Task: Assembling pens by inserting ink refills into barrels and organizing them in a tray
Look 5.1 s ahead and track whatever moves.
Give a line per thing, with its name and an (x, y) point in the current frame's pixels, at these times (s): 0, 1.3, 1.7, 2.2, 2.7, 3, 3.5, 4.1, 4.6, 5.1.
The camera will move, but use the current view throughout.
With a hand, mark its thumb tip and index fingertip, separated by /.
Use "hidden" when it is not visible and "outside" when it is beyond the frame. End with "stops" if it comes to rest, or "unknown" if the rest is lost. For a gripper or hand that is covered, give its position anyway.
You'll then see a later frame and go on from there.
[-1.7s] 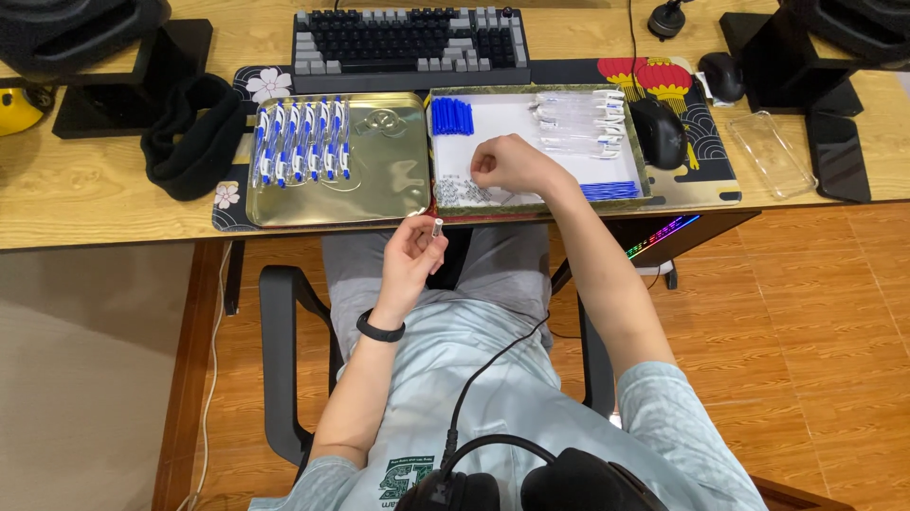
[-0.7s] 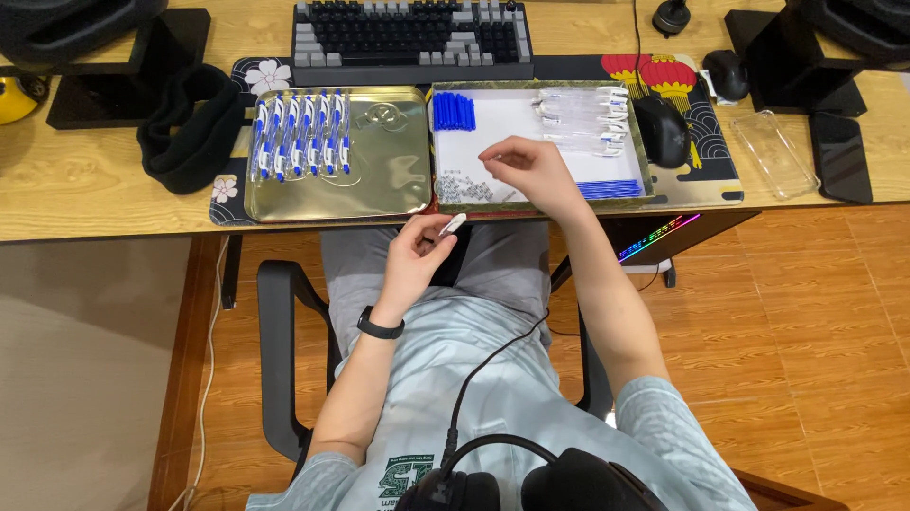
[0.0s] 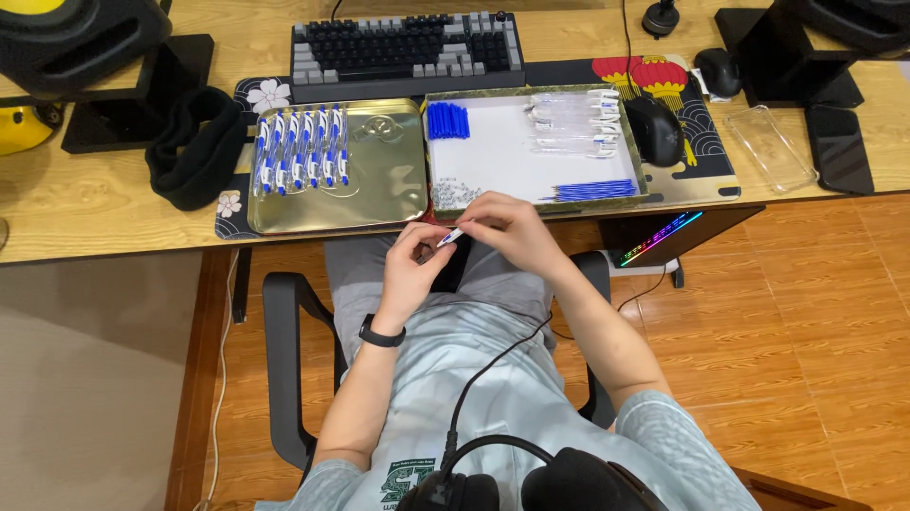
thin blue ink refill: hidden hidden hidden (572, 209) (497, 211) (505, 219) (491, 224) (491, 218) hidden hidden
left hand: (454, 246)/(449, 230) (455, 248)/(444, 217) (456, 250)/(449, 224) (455, 250)/(455, 236) (462, 250)/(466, 231) (469, 255)/(470, 238) (467, 253)/(469, 241) (461, 252)/(463, 231) (454, 247)/(449, 231) (454, 248)/(452, 234)
right hand: (461, 226)/(459, 221) (575, 190)/(577, 184) (577, 183)/(577, 178) (561, 193)/(545, 185) (488, 232)/(486, 223) (482, 234)/(485, 220) (481, 233)/(505, 189) (497, 220)/(526, 191) (469, 172)/(467, 158) (474, 138)/(465, 125)

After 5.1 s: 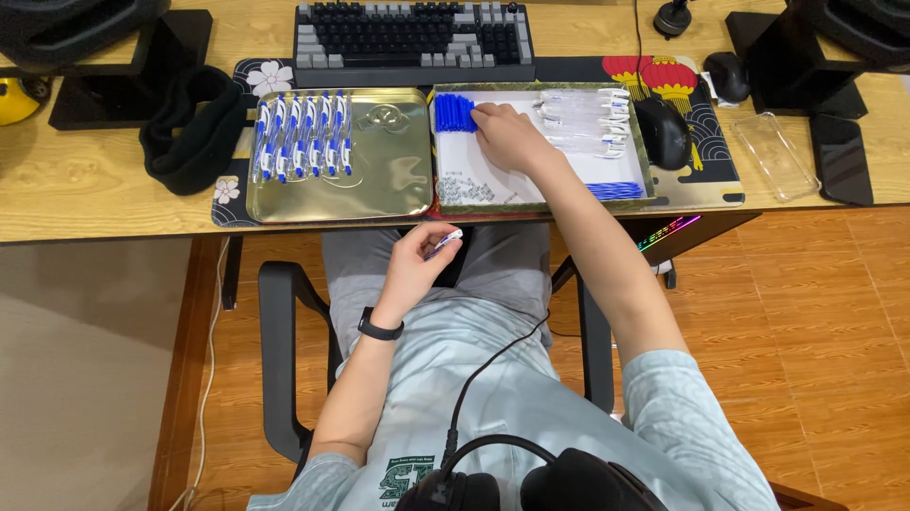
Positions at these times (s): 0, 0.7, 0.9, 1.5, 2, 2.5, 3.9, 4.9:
blue pen plunger: hidden hidden (478, 142) (489, 163) (487, 198) (469, 225) (466, 231) (463, 242)
right hand: (481, 131)/(472, 117) (496, 135)/(494, 130) (491, 137)/(489, 132) (488, 173)/(490, 139) (497, 196)/(506, 183) (478, 222)/(482, 209) (475, 230)/(476, 218) (468, 246)/(462, 238)

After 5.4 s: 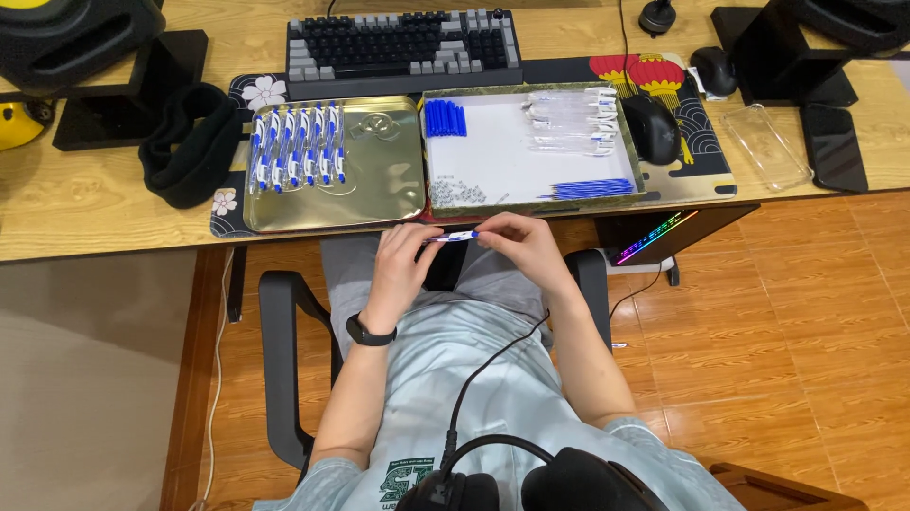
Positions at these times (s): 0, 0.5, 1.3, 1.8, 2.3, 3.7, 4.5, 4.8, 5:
clear pen barrel with white clip: (452, 237) (454, 239) (458, 243) (458, 248) (458, 236) (462, 250) (436, 233) (443, 233) (430, 213)
left hand: (439, 242)/(444, 231) (441, 242)/(444, 234) (447, 246)/(450, 238) (447, 248)/(452, 243) (453, 244)/(455, 232) (455, 252)/(458, 244) (440, 238)/(439, 226) (445, 240)/(442, 232) (418, 226)/(418, 212)
right hand: (478, 240)/(477, 232) (478, 239)/(475, 232) (485, 240)/(467, 234) (482, 251)/(472, 247) (496, 224)/(465, 216) (489, 230)/(467, 241) (481, 237)/(472, 245) (511, 239)/(503, 236) (516, 240)/(504, 236)

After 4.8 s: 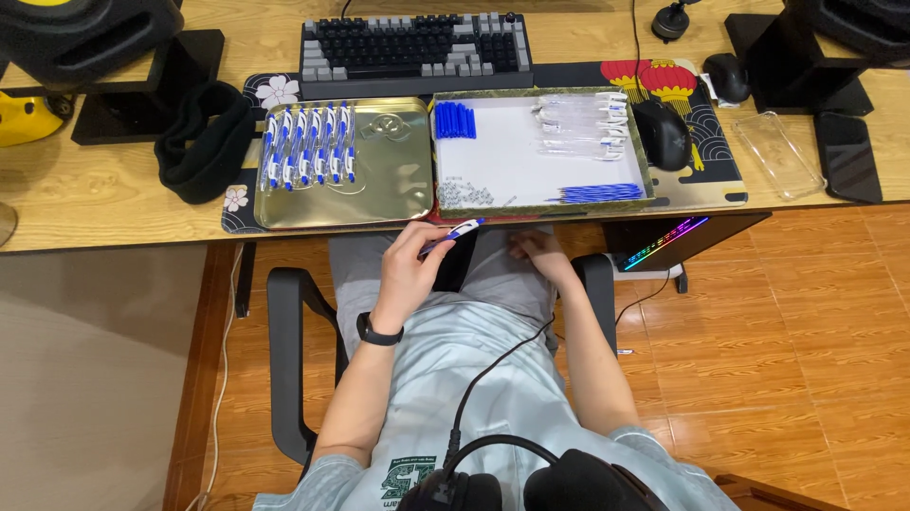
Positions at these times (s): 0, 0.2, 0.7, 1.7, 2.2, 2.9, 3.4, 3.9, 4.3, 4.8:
clear pen barrel with white clip: (451, 234) (436, 213) (397, 163) (355, 126) (360, 134) stops
left hand: (453, 241)/(450, 232) (426, 226)/(426, 213) (385, 182)/(395, 171) (357, 132)/(359, 133) (371, 136)/(376, 130) (469, 247)/(483, 239) (500, 273)/(510, 269) stops
right hand: (518, 241)/(511, 238) (523, 242)/(511, 238) (521, 240)/(511, 237) (518, 238)/(509, 238) (517, 237)/(511, 240) (497, 248)/(491, 253) (562, 93)/(560, 89) (566, 97)/(568, 83) (571, 97)/(571, 80) (573, 102)/(573, 85)

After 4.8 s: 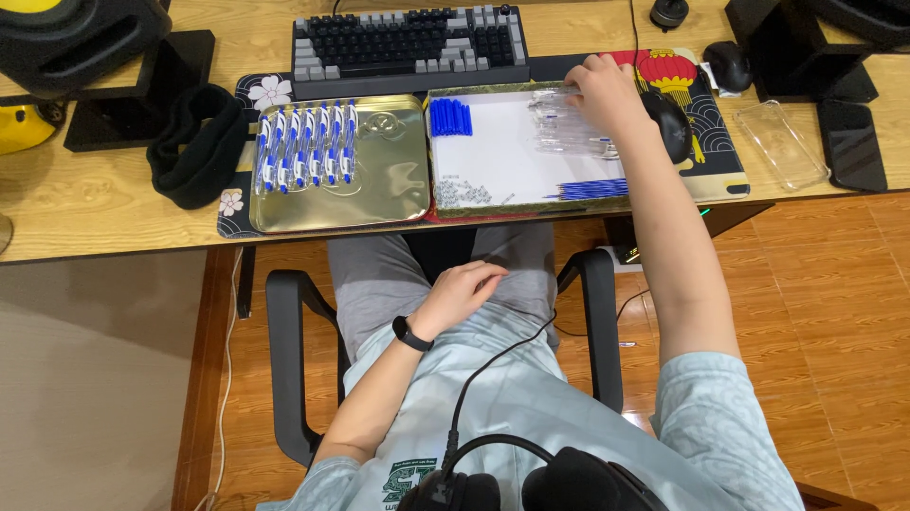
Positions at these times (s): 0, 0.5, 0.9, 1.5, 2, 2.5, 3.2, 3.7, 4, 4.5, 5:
clear pen barrel with white clip: (560, 92) (540, 105) (419, 246) (402, 218) (438, 229) (446, 233) stops
left hand: (496, 279)/(505, 273) (493, 271)/(505, 263) (437, 242)/(450, 240) (410, 234)/(408, 214) (442, 237)/(445, 226) (452, 241)/(457, 227) (447, 238)/(445, 226) (450, 243)/(450, 227) stops
right hand: (568, 99)/(569, 81) (529, 98)/(530, 93) (455, 250)/(456, 238) (486, 175)/(481, 174) (455, 173)/(453, 170) (459, 167)/(462, 167) (479, 211)/(468, 200) (465, 223)/(461, 212) (467, 226)/(461, 208) (577, 177)/(576, 169) (588, 192)/(589, 185)

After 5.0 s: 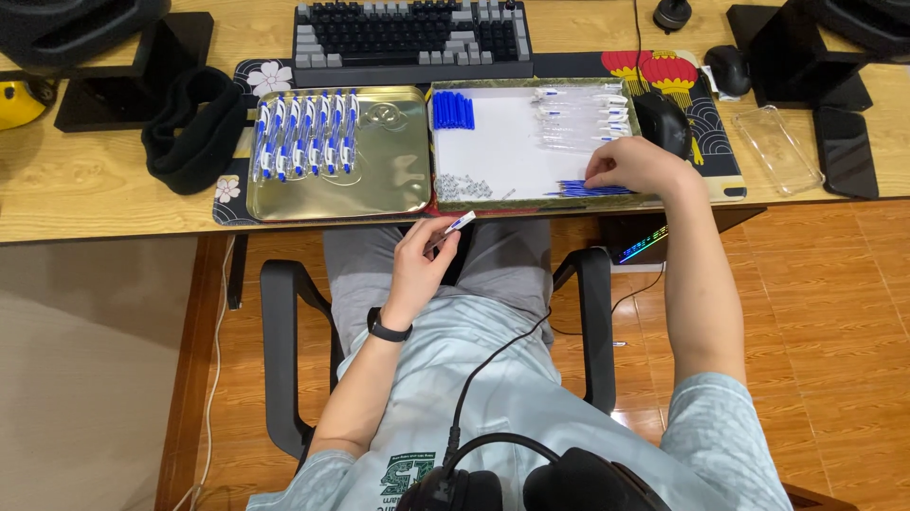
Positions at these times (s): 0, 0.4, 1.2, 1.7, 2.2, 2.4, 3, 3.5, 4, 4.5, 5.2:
thin blue ink refill: hidden hidden (538, 188) (503, 193) (503, 191) (511, 184) (511, 184) (493, 179) hidden hidden hidden
right hand: (590, 188)/(591, 182) (590, 190)/(591, 184) (537, 188)/(520, 176) (494, 213)/(487, 190) (488, 204)/(489, 189) (500, 194)/(501, 182) (506, 187)/(501, 179) (486, 196)/(509, 148) (499, 134)/(490, 129) (483, 134)/(479, 128) (494, 126)/(488, 121)

